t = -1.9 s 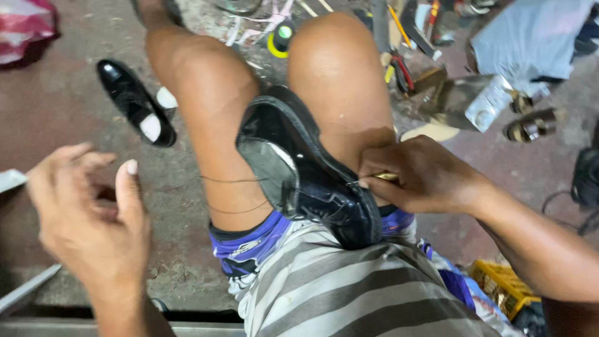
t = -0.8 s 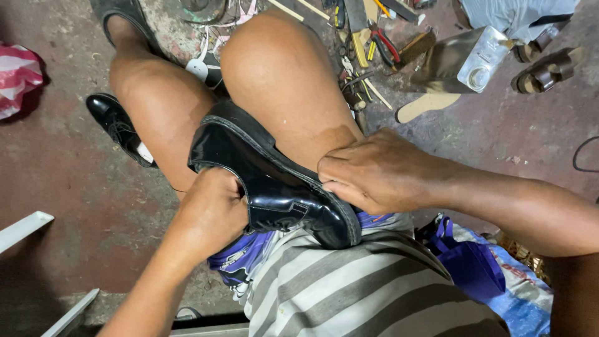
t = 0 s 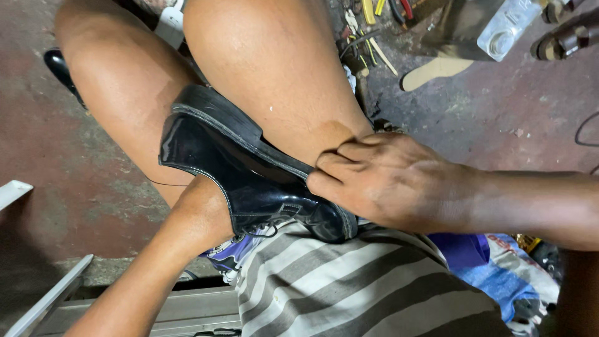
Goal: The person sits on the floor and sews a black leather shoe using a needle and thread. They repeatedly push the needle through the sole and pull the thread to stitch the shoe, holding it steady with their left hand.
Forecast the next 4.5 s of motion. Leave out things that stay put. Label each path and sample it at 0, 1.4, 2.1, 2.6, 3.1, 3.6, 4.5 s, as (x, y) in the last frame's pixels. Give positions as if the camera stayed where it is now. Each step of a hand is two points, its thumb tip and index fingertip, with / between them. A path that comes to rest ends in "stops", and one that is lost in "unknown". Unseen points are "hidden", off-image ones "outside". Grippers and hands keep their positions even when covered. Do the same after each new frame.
black leather shoe: (251, 173) (265, 152) (257, 155) (253, 154) (256, 155) (257, 174) (265, 174)
stitching awl: hidden (390, 165) (367, 182) (329, 157) (365, 193) (354, 190) (353, 192)
black thread: (167, 183) (380, 152) (327, 195) (328, 191) (346, 143) (347, 134) (363, 135)
left hand: (274, 198)/(278, 174) (339, 184)/(342, 164) (341, 215)/(336, 114) (342, 220)/(299, 101) (348, 210)/(318, 103) (233, 200)/(220, 195) (247, 198)/(239, 194)
right hand: (345, 195)/(332, 184) (383, 184)/(411, 157) (350, 202)/(348, 190) (339, 155)/(338, 152) (385, 187)/(363, 176) (330, 240)/(323, 169) (333, 231)/(326, 152)

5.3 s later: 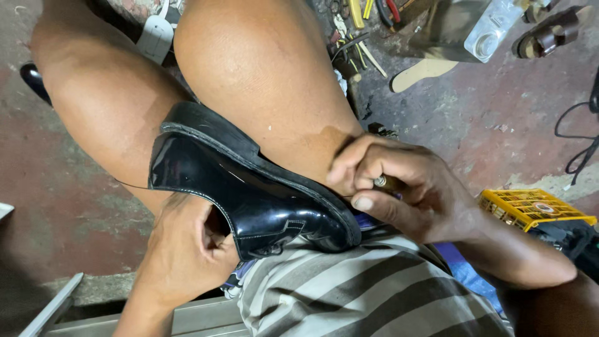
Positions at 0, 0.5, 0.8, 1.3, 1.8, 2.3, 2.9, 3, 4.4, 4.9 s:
stitching awl: (382, 183) (302, 205) (310, 195) (326, 197) hidden hidden hidden hidden (318, 193) (324, 193)
black thread: (133, 185) (128, 195) (133, 196) (338, 163) (338, 163) (338, 163) (338, 163) (338, 163) (357, 143) (223, 217)
left hand: (221, 225)/(217, 218) (246, 217)/(237, 218) (238, 219)/(229, 219) (243, 199)/(242, 192) (244, 201)/(236, 208) (247, 191)/(242, 188) (244, 192)/(248, 166) (257, 197)/(245, 161) (195, 229)/(188, 218) (209, 231)/(202, 225)
right hand: (352, 201)/(368, 202) (273, 211)/(301, 213) (275, 200)/(298, 203) (366, 212)/(333, 191) (364, 235)/(326, 195) (357, 214)/(325, 187) (350, 186)/(331, 191) (350, 191)/(332, 196) (326, 199)/(331, 189) (334, 197)/(343, 190)

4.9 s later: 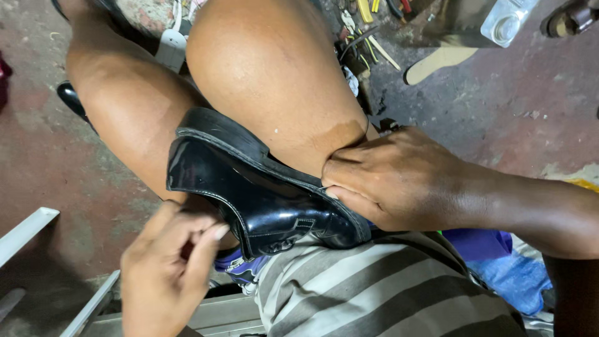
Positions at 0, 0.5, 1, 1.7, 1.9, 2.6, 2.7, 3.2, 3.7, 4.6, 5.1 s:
black leather shoe: (262, 187) (256, 188) (255, 186) (309, 161) (305, 150) (229, 200) (233, 192) (243, 186) (234, 187) (248, 202) (248, 196)
stitching awl: (326, 189) hidden hidden hidden hidden (354, 180) (352, 177) (356, 183) (310, 190) (366, 183) (338, 199)
black thread: (221, 213) (360, 132) (353, 134) (185, 199) (184, 190) (315, 180) (315, 181) (302, 207) (285, 223) (299, 188) (344, 148)
left hand: (216, 229)/(210, 224) (237, 207)/(235, 208) (277, 211)/(274, 186) (290, 188)/(286, 165) (279, 176)/(275, 164) (280, 250)/(261, 228) (306, 228)/(295, 204) (268, 215)/(270, 164) (318, 245)/(275, 126) (182, 237)/(191, 223) (211, 227)/(179, 268)
right hand: (336, 193)/(346, 186) (328, 200)/(337, 186) (329, 199)/(325, 187) (340, 158)/(337, 148) (339, 152)/(343, 138) (333, 209)/(372, 172) (335, 203)/(364, 167) (346, 203)/(348, 194) (312, 197)/(319, 189) (352, 204)/(329, 166) (307, 235)/(301, 180)

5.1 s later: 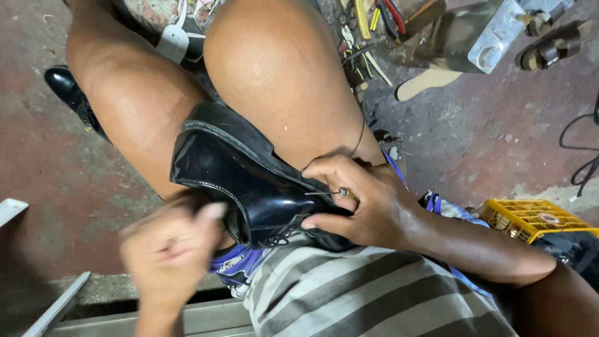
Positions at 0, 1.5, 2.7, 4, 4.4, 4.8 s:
stitching awl: (343, 192) (379, 187) hidden hidden hidden hidden
black thread: (359, 140) (153, 188) (170, 179) (356, 139) stops
left hand: (214, 215)/(181, 253) (239, 216)/(231, 217) (254, 226)/(254, 200) (281, 212)/(232, 235) (277, 215)/(223, 233) (277, 215)/(253, 230)
right hand: (311, 226)/(310, 172) (359, 199)/(359, 195) (339, 163)/(330, 162) (348, 217)/(337, 184) (363, 197)/(330, 185) (347, 184)/(336, 186)

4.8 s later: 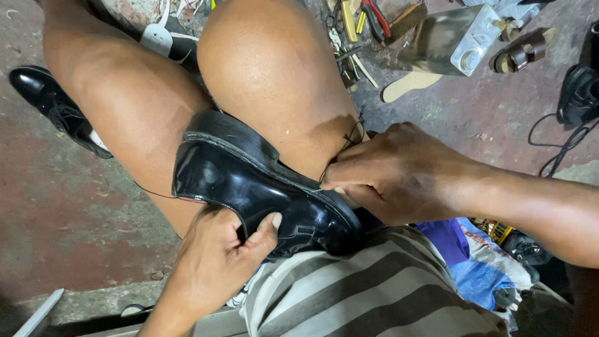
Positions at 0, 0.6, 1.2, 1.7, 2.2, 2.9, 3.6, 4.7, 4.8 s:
black leather shoe: (260, 187) (256, 184) (259, 188) (259, 190) (258, 193) (246, 188) (258, 188) (273, 180) (266, 179)
stitching awl: hidden hidden (331, 184) (332, 186) hidden hidden hidden (394, 188) (369, 192)
black thread: (351, 139) (351, 139) (348, 135) (345, 137) (332, 138) (327, 135) (333, 154) (331, 190) (321, 204)
left hand: (276, 221)/(252, 237) (277, 213)/(246, 236) (211, 237)/(205, 217) (189, 228)/(209, 232) (276, 219)/(273, 201) (267, 213)/(262, 188) (231, 209)/(221, 213) (328, 214)/(343, 139) (334, 224)/(325, 125)
right hand: (346, 188)/(335, 190) (331, 191)/(319, 182) (317, 194)/(332, 185) (322, 196)/(333, 188) (322, 201)/(323, 188) (334, 201)/(335, 191) (371, 173)/(418, 144) (372, 213)/(374, 209) (352, 217)/(358, 211)

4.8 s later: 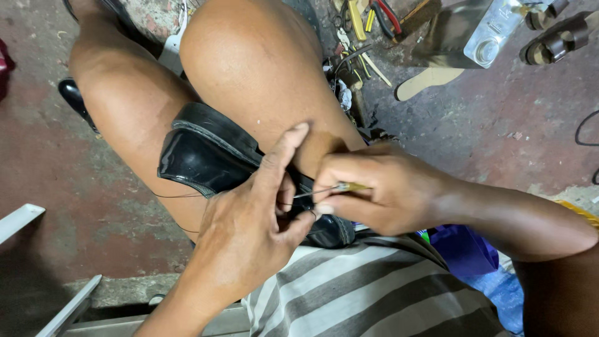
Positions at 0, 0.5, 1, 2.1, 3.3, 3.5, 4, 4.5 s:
black leather shoe: (243, 173) (233, 174) (245, 172) (239, 187) (231, 184) (229, 178) (229, 176) (221, 173)
stitching awl: (344, 187) (329, 190) (312, 192) (317, 191) (287, 197) (270, 196) (286, 176) (348, 159)
black thread: (309, 201) (313, 149) (322, 138) (324, 131) (142, 190) (151, 190) (136, 188) (307, 183)
left hand: (310, 217)/(295, 121) (312, 225)/(266, 115) (244, 215)/(248, 192) (207, 222)/(201, 210) (235, 214)/(238, 202) (243, 213)/(229, 221) (259, 218)/(222, 213) (242, 205)/(204, 221)
right hand: (328, 211)/(334, 205) (404, 59)/(419, 38) (330, 191)/(306, 169) (298, 233)/(283, 152) (263, 210)/(282, 208) (244, 194)/(266, 199) (259, 180)/(276, 186) (347, 157)/(334, 157)

